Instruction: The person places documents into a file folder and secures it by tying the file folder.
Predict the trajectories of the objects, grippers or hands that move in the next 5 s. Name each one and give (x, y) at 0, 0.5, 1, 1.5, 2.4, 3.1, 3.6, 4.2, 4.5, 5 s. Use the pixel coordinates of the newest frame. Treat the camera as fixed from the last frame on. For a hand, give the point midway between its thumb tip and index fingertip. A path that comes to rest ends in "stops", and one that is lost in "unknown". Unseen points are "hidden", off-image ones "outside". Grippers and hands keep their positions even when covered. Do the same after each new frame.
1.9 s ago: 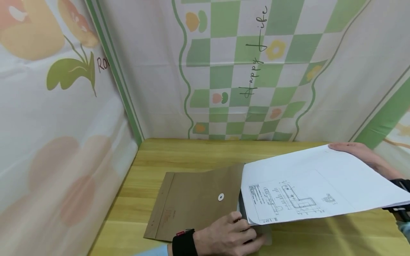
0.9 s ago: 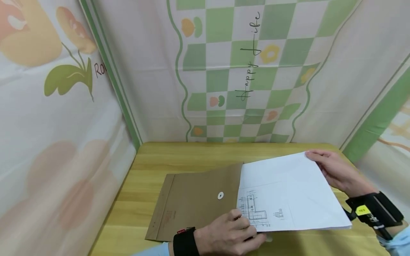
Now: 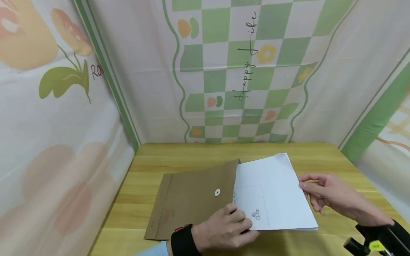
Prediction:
brown string-tie file folder: (200, 201) (200, 201) (202, 201) (204, 200) (206, 200) (207, 200) (207, 204) (207, 202) (208, 202) (212, 204)
stack of white documents: (264, 196) (260, 192) (255, 192) (251, 191) (251, 187) (252, 192) (252, 195) (250, 193) (251, 194) (257, 199)
left hand: (261, 231) (262, 231) (265, 232) (267, 231) (270, 232) (269, 234) (271, 238) (268, 236) (271, 238) (222, 200)
right hand: (306, 185) (295, 188) (280, 190) (266, 191) (264, 187) (261, 198) (261, 206) (258, 207) (259, 208) (266, 207)

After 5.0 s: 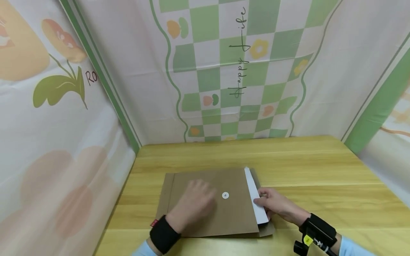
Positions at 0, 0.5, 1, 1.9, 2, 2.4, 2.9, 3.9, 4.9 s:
brown string-tie file folder: (210, 202) (213, 204) (215, 205) (216, 205) (216, 204) (219, 207) (220, 206) (216, 208) (215, 211)
left hand: (219, 198) (178, 200) (172, 200) (173, 209) (172, 210) (176, 212) (191, 202) (197, 207) (199, 207)
right hand: (264, 204) (269, 211) (272, 210) (270, 210) (269, 208) (266, 211) (283, 197) (263, 201) (260, 207)

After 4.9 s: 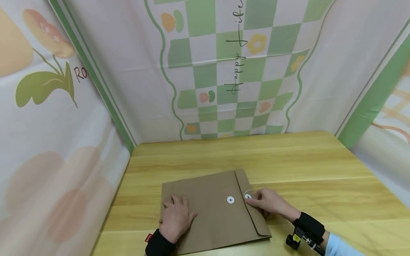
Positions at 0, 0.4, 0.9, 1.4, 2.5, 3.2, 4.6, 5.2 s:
brown string-tie file folder: (213, 210) (213, 205) (222, 197) (236, 199) (241, 193) (232, 180) (238, 189) (238, 193)
left hand: (196, 206) (196, 203) (213, 140) (211, 143) (216, 154) (207, 154) (211, 170) (210, 169)
right hand: (259, 204) (255, 188) (250, 160) (252, 157) (244, 149) (237, 166) (244, 197) (248, 200)

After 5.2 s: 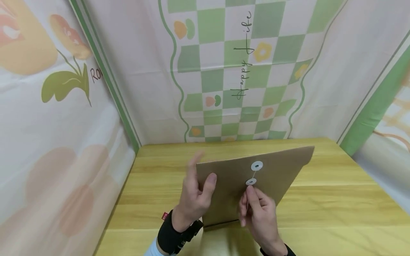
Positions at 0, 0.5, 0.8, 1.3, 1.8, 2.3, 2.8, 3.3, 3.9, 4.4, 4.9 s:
brown string-tie file folder: (245, 191) (247, 194) (250, 195) (252, 197) (252, 197) (248, 189) (249, 188) (253, 191) (251, 189) (247, 186) (248, 190)
left hand: (219, 167) (222, 174) (227, 176) (227, 177) (227, 174) (226, 165) (225, 165) (226, 169) (226, 171) (222, 170) (223, 171)
right hand: (253, 198) (258, 203) (261, 208) (265, 216) (268, 216) (288, 203) (306, 185) (312, 172) (284, 155) (280, 165) (272, 168)

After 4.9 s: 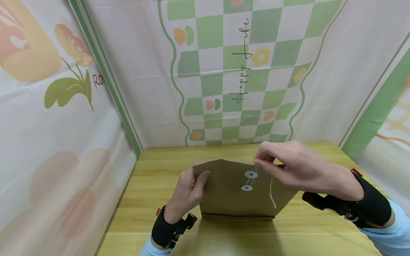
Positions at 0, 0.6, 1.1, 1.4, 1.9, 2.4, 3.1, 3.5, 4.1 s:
brown string-tie file folder: (242, 191) (241, 189) (231, 179) (234, 179) (236, 180) (234, 177) (240, 183) (240, 185) (232, 178)
left hand: (219, 172) (218, 173) (217, 168) (217, 168) (216, 166) (213, 165) (218, 171) (220, 171) (211, 157)
right hand: (265, 169) (252, 159) (235, 166) (241, 180) (242, 189) (267, 183) (278, 158) (265, 166) (248, 151)

